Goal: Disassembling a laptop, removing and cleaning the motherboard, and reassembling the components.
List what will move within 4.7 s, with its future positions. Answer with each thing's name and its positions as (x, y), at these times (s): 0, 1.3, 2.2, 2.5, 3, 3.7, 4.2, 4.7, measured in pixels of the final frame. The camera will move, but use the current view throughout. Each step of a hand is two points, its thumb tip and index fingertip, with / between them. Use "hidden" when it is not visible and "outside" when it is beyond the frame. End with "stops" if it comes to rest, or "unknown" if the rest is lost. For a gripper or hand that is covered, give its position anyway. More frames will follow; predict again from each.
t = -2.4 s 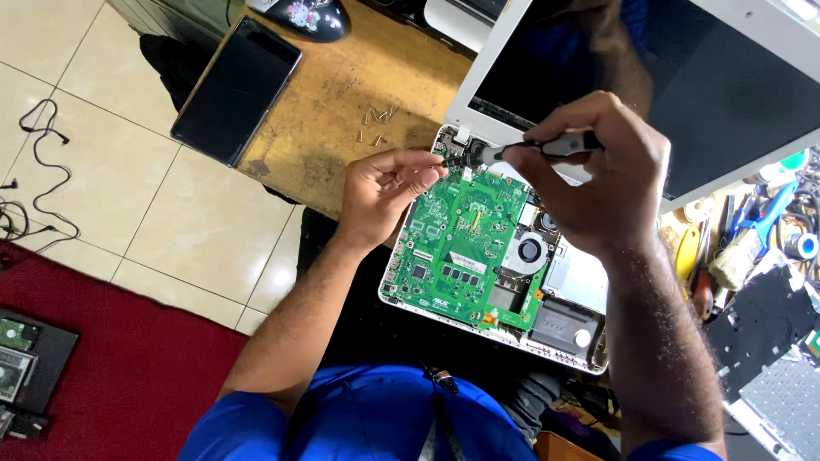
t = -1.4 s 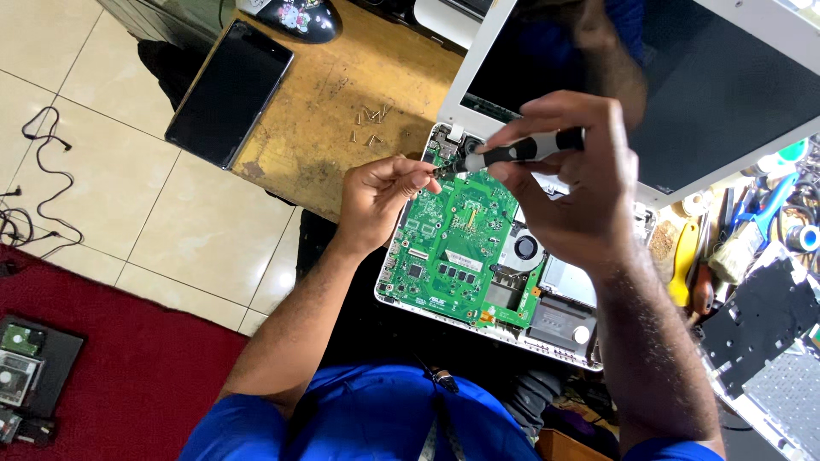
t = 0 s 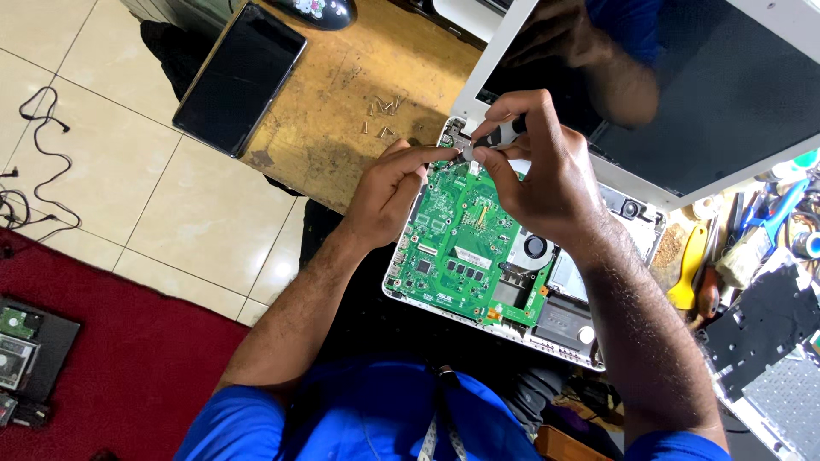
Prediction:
black and silver screwdriver: (500, 136) hidden hidden hidden hidden hidden hidden (559, 128)
small metal screw: hidden hidden hidden hidden hidden hidden (431, 151) (465, 150)
left hand: (421, 166)/(453, 152) (475, 164)/(475, 142) (473, 163)/(466, 149) (425, 121)/(418, 103) (427, 114)/(417, 117) (437, 141)/(434, 136) (431, 142)/(430, 145) (459, 145)/(456, 141)
right hand: (483, 152)/(492, 118) (478, 152)/(449, 117) (460, 157)/(449, 116) (470, 145)/(450, 110) (455, 149)/(464, 125) (454, 146)/(458, 133) (455, 162)/(445, 130) (523, 141)/(542, 98)

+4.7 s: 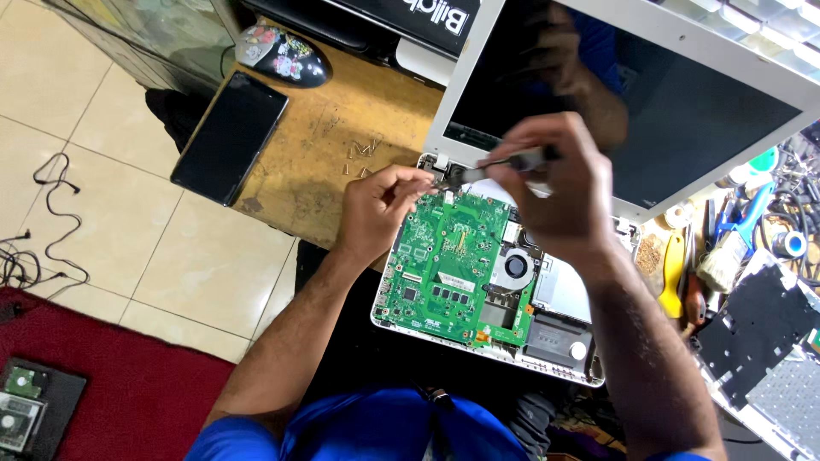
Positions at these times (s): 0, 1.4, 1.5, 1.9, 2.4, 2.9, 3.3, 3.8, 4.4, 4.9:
black and silver screwdriver: (510, 163) (541, 168) (540, 166) (520, 171) (502, 176) (497, 175) (493, 174) (488, 173) hidden hidden
small metal screw: (436, 187) (458, 182) hidden hidden hidden hidden hidden hidden hidden hidden
left hand: (429, 183)/(426, 180) (452, 182)/(456, 178) (438, 171)/(444, 146) (440, 188)/(450, 172) (449, 184)/(457, 167) (484, 196)/(487, 166) (488, 190)/(487, 172) (486, 194)/(483, 172) stops
right hand: (480, 176)/(490, 138) (529, 172)/(562, 163) (529, 167)/(559, 154) (506, 176)/(520, 164) (498, 173)/(494, 170) (475, 165)/(483, 152) (484, 175)/(473, 148) (493, 180)/(471, 164) (516, 178)/(495, 180) (506, 170)/(470, 141)

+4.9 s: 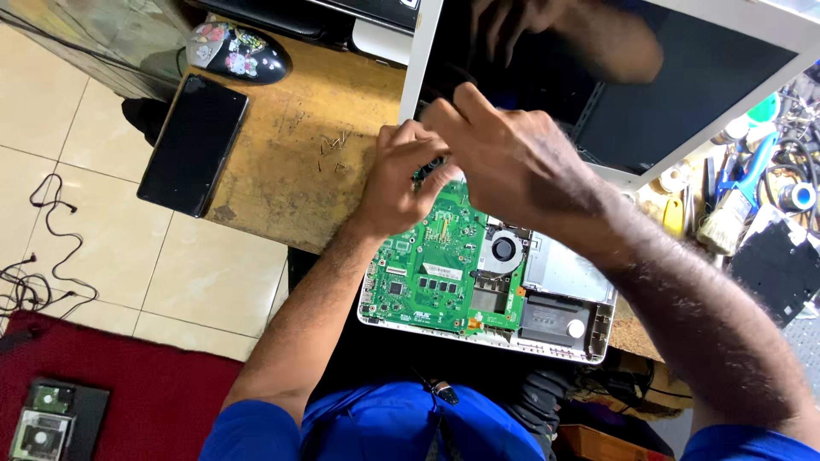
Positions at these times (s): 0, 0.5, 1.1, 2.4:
left hand: (463, 172)/(457, 161) (452, 168)/(454, 173) (424, 153)/(438, 150) (419, 145)/(446, 128)
right hand: (476, 150)/(435, 123) (475, 147)/(455, 146) (445, 162)/(421, 126) (448, 155)/(451, 142)

